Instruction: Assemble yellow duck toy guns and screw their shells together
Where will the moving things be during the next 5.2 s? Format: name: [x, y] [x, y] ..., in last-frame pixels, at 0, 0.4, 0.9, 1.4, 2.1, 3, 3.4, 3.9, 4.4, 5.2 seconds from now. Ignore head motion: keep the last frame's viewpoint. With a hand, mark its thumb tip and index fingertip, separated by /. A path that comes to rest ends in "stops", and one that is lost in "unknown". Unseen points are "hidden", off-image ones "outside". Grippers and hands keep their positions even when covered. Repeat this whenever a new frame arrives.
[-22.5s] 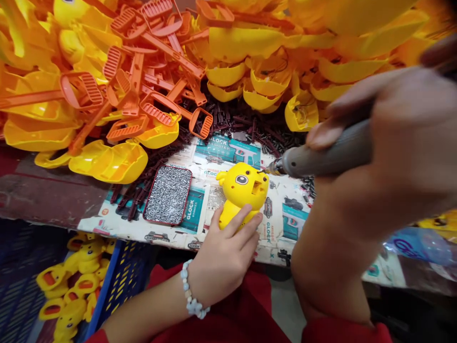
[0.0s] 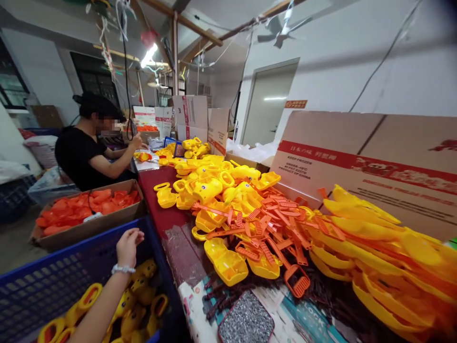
yellow duck half shell with loop handle: [166, 195] [166, 195] [167, 232] outside outside outside outside outside outside outside
left hand: [145, 223]/[143, 221] [164, 212]/[162, 207] [173, 263]/[168, 259] outside outside outside outside outside outside outside
right hand: [190, 273]/[197, 264] [204, 295]/[210, 286] outside/[260, 335] unknown

